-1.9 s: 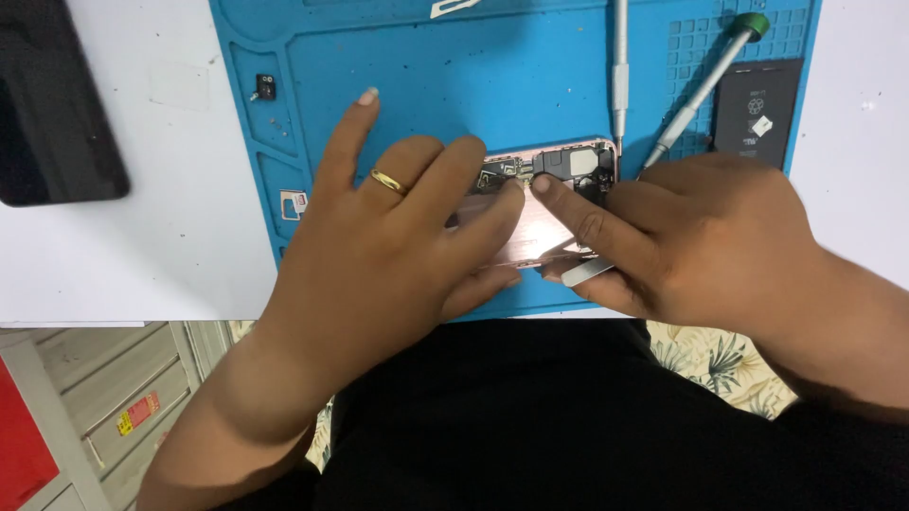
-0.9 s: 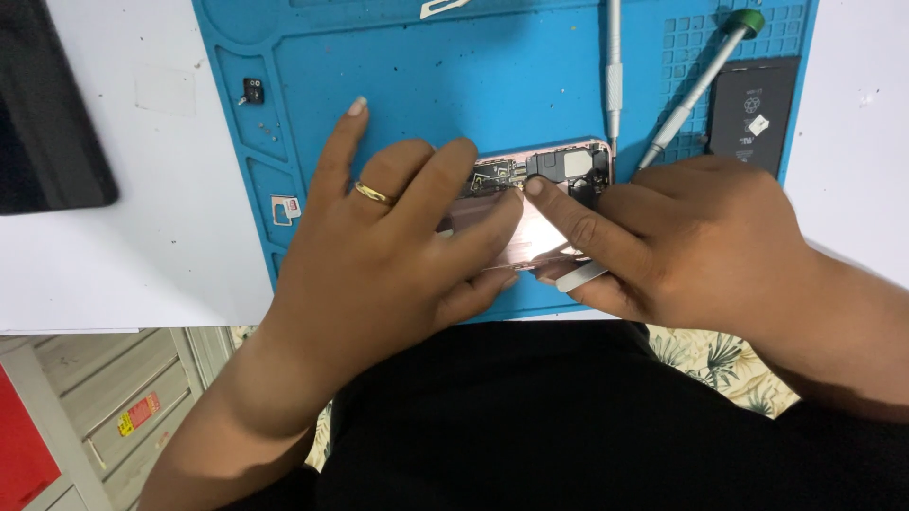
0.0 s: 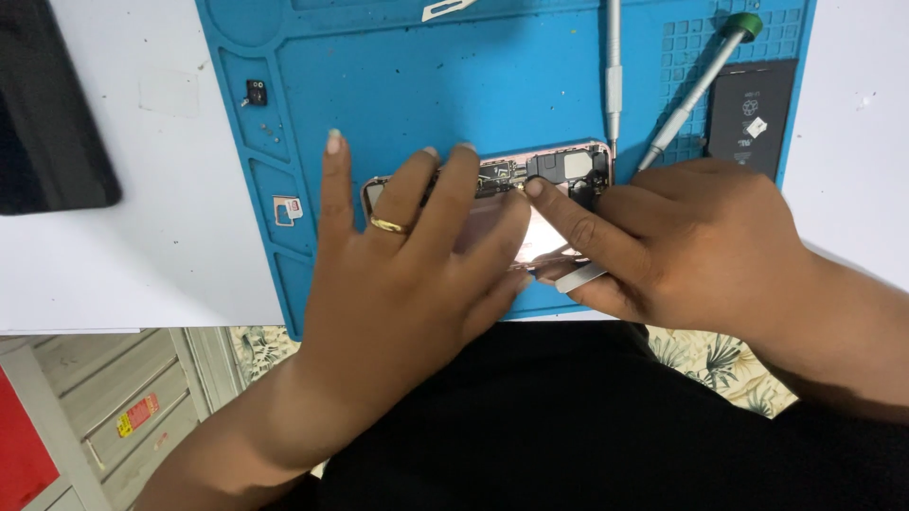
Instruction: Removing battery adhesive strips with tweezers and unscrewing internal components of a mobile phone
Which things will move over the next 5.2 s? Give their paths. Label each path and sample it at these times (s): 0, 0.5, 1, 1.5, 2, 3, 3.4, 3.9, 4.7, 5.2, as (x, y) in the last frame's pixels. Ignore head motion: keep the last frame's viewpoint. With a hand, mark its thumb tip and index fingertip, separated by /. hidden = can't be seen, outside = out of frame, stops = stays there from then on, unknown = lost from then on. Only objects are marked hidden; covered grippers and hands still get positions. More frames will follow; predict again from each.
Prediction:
metal curved tweezers: (587, 273) (589, 272) (627, 214) (679, 134) (649, 181) (639, 205) (639, 205) (644, 200) stops
left hand: (528, 262)/(516, 197) (533, 267)/(514, 203) (532, 271)/(510, 206) (536, 269)/(508, 195) (537, 266)/(507, 195) (538, 266)/(509, 193) (537, 265)/(509, 193) (539, 263)/(512, 192) (539, 260)/(517, 187) (547, 260)/(512, 189)
right hand: (570, 285)/(536, 189) (573, 287)/(538, 190) (682, 229)/(625, 210) (596, 166)/(670, 110) (594, 195)/(644, 153) (578, 220)/(630, 194) (580, 218)/(631, 191) (580, 213)/(631, 185) (589, 209)/(633, 173) (589, 210)/(637, 176)

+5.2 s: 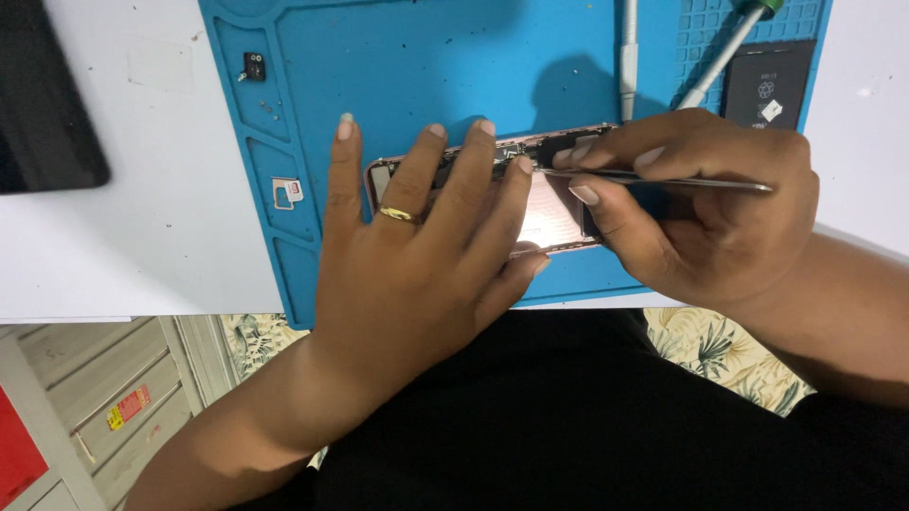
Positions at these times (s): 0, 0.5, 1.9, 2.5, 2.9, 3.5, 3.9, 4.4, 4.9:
metal curved tweezers: (656, 179) (659, 177) (653, 205) (639, 227) (642, 225) (647, 206) (649, 197) (660, 185) (667, 175)
left hand: (551, 245)/(516, 171) (549, 247)/(515, 184) (551, 249)/(512, 181) (548, 247)/(504, 187) (549, 248)/(504, 187) (546, 249)/(501, 187) (546, 251)/(515, 185) stops
right hand: (595, 194)/(647, 157) (592, 191)/(659, 153) (589, 200)/(600, 191) (576, 219)/(593, 213) (571, 219)/(600, 207) (583, 204)/(600, 191) (579, 203)/(596, 188) (585, 191)/(628, 168) (594, 177)/(644, 151)

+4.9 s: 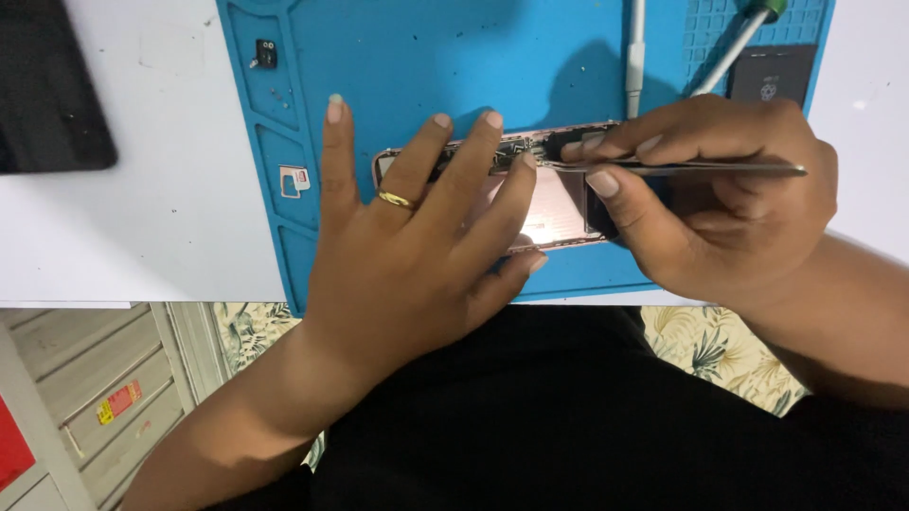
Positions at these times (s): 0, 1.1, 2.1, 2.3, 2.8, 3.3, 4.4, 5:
metal curved tweezers: (673, 169) (773, 117) (610, 229) (609, 233) (585, 240) (580, 244) (517, 250) (561, 230)
left hand: (551, 248)/(521, 171) (556, 265)/(533, 180) (546, 252)/(504, 185) (521, 256)/(474, 177) (530, 262)/(482, 180) (546, 260)/(480, 180) (488, 257)/(464, 172) (489, 225)/(470, 190)
right hand: (601, 170)/(651, 145) (682, 111)/(764, 94) (606, 201)/(575, 183) (608, 208)/(574, 183) (582, 216)/(557, 189) (589, 216)/(550, 190) (512, 226)/(502, 181) (536, 195)/(543, 162)

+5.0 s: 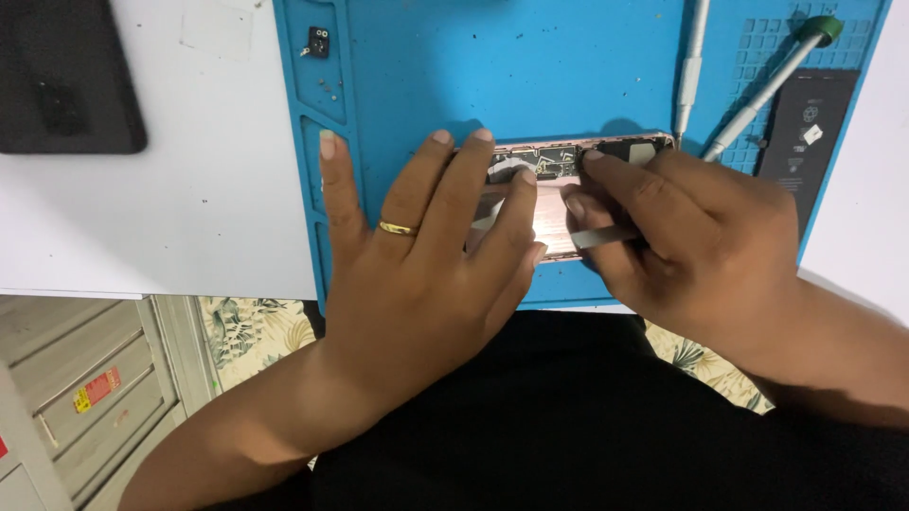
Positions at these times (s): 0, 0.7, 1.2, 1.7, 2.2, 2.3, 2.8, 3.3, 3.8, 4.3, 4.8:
metal curved tweezers: (608, 236) (610, 248) (587, 265) (583, 258) (588, 259) (588, 259) (585, 281) (562, 268) (609, 241) stops
left hand: (539, 228)/(522, 191) (542, 213)/(537, 190) (549, 214)/(537, 188) (506, 190)/(513, 161) (532, 155)/(501, 164) (526, 164)/(510, 144) (530, 157)/(510, 146) (512, 155)/(479, 190) (450, 179)/(482, 193) (435, 150)/(423, 179) (453, 120)/(409, 154)
right hand: (586, 200)/(593, 166) (586, 205)/(592, 166) (577, 216)/(593, 216) (581, 199)/(568, 183) (584, 203)/(570, 189) (577, 215)/(569, 186) (581, 261)/(570, 222) (556, 222)/(544, 190) (600, 199)/(603, 163) (579, 201)/(587, 170) (578, 196)/(588, 168)

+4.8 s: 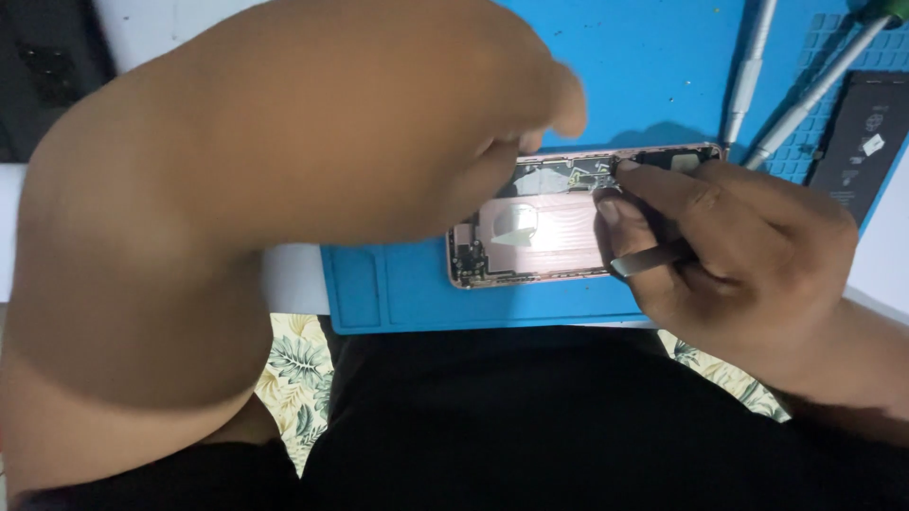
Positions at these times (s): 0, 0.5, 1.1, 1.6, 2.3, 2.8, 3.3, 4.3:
metal curved tweezers: (650, 258) (642, 263) (595, 286) (590, 274) (601, 273) (587, 260) (589, 258) (596, 310)
left hand: (481, 127)/(435, 170) (521, 178)/(520, 172) (483, 149)/(494, 185) (467, 147)/(479, 187) (471, 134)/(503, 169) (454, 129)/(485, 174) (452, 127)/(478, 189) (441, 142)/(437, 218)
right hand: (617, 215)/(626, 182) (619, 218)/(622, 184) (577, 242)/(582, 197) (577, 236)/(585, 192) (597, 211)/(596, 187) (635, 203)/(595, 182) (647, 198)/(606, 201) (577, 298)/(577, 209)

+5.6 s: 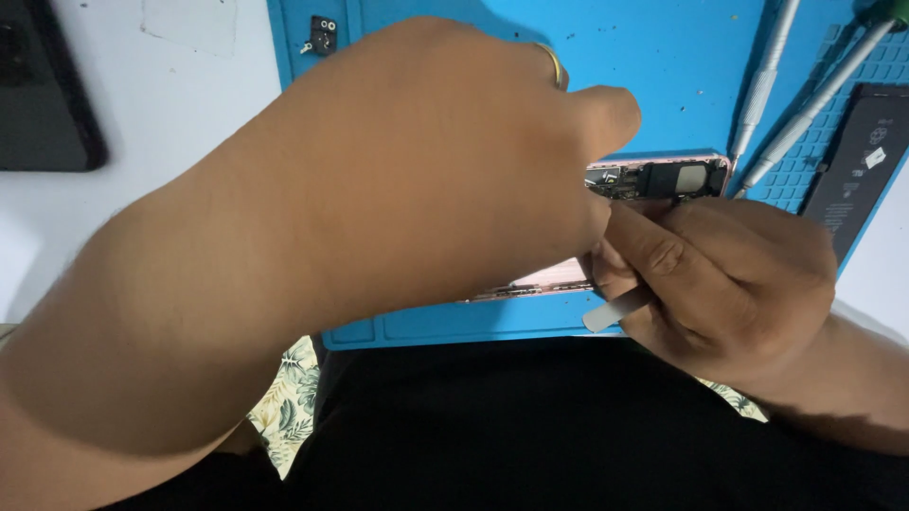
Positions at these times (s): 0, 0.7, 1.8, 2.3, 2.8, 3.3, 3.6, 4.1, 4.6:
metal curved tweezers: (619, 308) (613, 311) (603, 319) (597, 318) (618, 303) (624, 341) (606, 327) (624, 313) (635, 307)
left hand: (513, 186)/(479, 218) (533, 179)/(477, 253) (542, 192)/(516, 197) (528, 175)/(499, 209) (543, 182)/(518, 197) (529, 197)/(468, 230) (514, 192)/(496, 200) (534, 217)/(466, 241) (503, 164)/(455, 239)
right hand: (601, 246)/(599, 206) (614, 292)/(604, 218) (601, 319)/(604, 217) (590, 330)/(599, 217) (598, 266)/(608, 215) (633, 353)/(598, 235) (597, 308)/(596, 224) (598, 269)/(601, 218) (608, 262)/(598, 208)

